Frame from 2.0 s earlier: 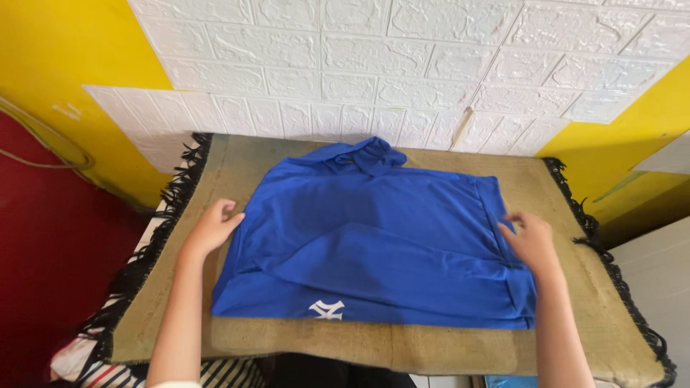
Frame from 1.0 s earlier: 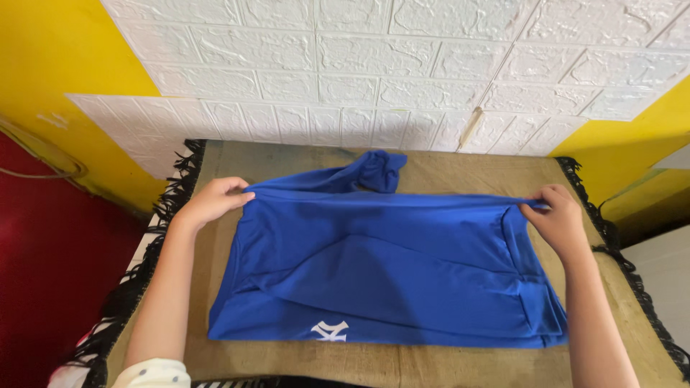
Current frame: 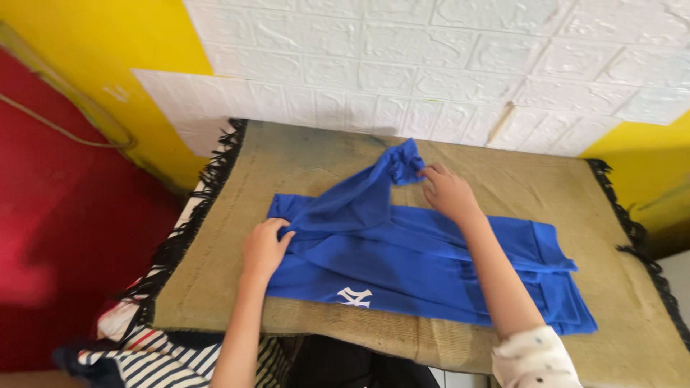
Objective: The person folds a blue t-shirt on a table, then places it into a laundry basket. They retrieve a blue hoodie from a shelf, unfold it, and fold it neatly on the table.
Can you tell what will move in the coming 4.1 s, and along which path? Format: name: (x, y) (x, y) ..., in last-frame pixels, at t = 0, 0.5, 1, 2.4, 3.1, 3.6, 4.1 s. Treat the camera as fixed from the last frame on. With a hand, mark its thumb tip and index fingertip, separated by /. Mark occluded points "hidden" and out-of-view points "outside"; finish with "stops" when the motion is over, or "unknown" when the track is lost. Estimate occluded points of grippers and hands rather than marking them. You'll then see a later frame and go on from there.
left hand: (293, 232)/(286, 223) (272, 232)/(282, 222) (282, 226)/(284, 216) (289, 197)/(281, 203) (323, 252)/(330, 238) (327, 294)/(329, 288) (300, 268)/(302, 266)
right hand: (428, 191)/(423, 175) (422, 164)/(423, 160) (457, 260)/(443, 258) (548, 224)/(556, 231) (476, 244)/(484, 244) (393, 305)/(397, 295) (401, 294)/(396, 286)

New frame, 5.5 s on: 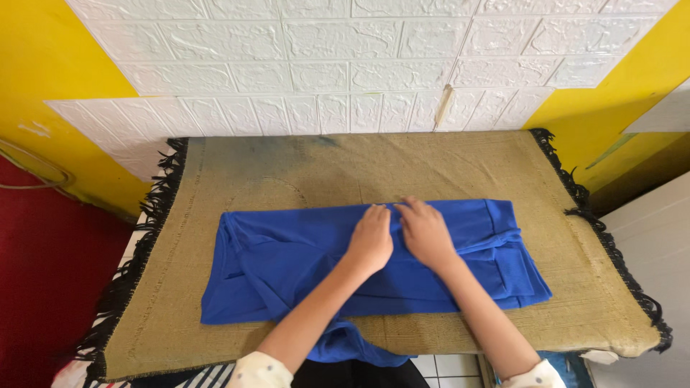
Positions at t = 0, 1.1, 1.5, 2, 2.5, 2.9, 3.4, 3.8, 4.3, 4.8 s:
left hand: (379, 227)/(380, 210) (399, 247)/(384, 214) (396, 243)/(384, 214) (394, 243)/(384, 214) (349, 240)/(333, 212) (226, 220)/(197, 205) (292, 239)/(290, 216) (252, 237)/(246, 215) (231, 266)/(229, 256) (279, 336)/(270, 346)
right hand: (407, 221)/(403, 204) (476, 229)/(483, 214) (428, 236)/(429, 211) (389, 235)/(388, 208) (450, 221)/(460, 199) (413, 222)/(429, 200) (334, 245)/(335, 217) (467, 229)/(484, 206) (444, 259)/(445, 246) (349, 349)/(364, 340)

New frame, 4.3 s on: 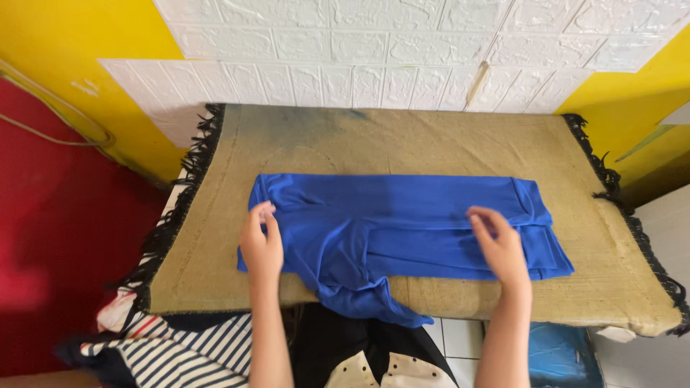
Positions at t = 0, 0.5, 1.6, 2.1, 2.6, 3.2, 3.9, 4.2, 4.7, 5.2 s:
left hand: (272, 215)/(270, 206) (312, 282)/(302, 291) (322, 275)/(312, 253) (353, 190)/(347, 181) (331, 205)/(320, 194) (313, 194)/(306, 192) (294, 186)/(292, 186) (292, 188)/(289, 191) (280, 195)/(273, 197) (468, 207)/(462, 187)
right hand: (471, 222)/(472, 212) (377, 297)/(390, 292) (413, 276)/(416, 242) (458, 232)/(453, 225) (440, 283)/(438, 257) (529, 190)/(527, 194) (392, 246)/(379, 223) (384, 244)/(374, 233) (390, 259)/(375, 244) (517, 182)/(518, 169)

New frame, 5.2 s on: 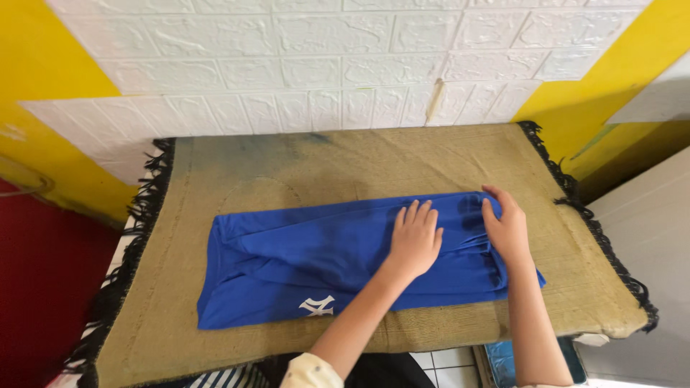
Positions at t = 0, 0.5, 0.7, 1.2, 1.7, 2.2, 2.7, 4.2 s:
left hand: (438, 232)/(430, 210) (443, 241)/(428, 212) (444, 241)/(428, 212) (400, 238)/(395, 217) (405, 247)/(391, 216) (411, 249)/(392, 220) (377, 255)/(354, 223) (229, 218)/(220, 213)
right hand: (483, 202)/(484, 188) (483, 210)/(488, 189) (483, 212)/(492, 196) (411, 243)/(404, 218) (411, 233)/(417, 205) (448, 224)/(459, 199) (439, 227)/(451, 197) (451, 200)/(453, 194)

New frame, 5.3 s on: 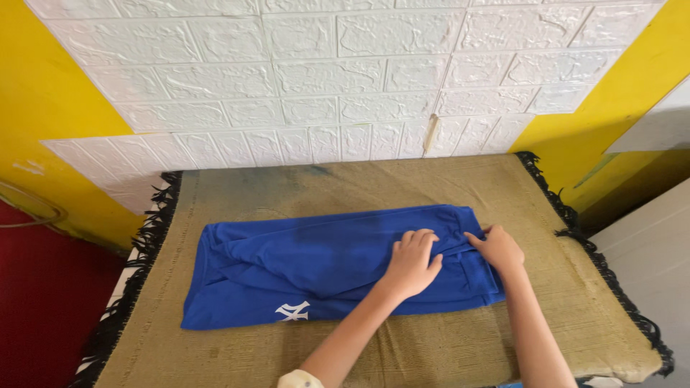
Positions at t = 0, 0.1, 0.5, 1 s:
blue hoodie with white logo: (343, 265) (343, 265) (342, 268) (324, 264)
left hand: (439, 260)/(435, 240) (454, 258)/(449, 238) (455, 240)/(438, 234) (422, 238)/(410, 220)
right hand: (466, 235)/(489, 235) (465, 236)/(486, 233) (462, 227)/(462, 222) (430, 242)/(424, 222)

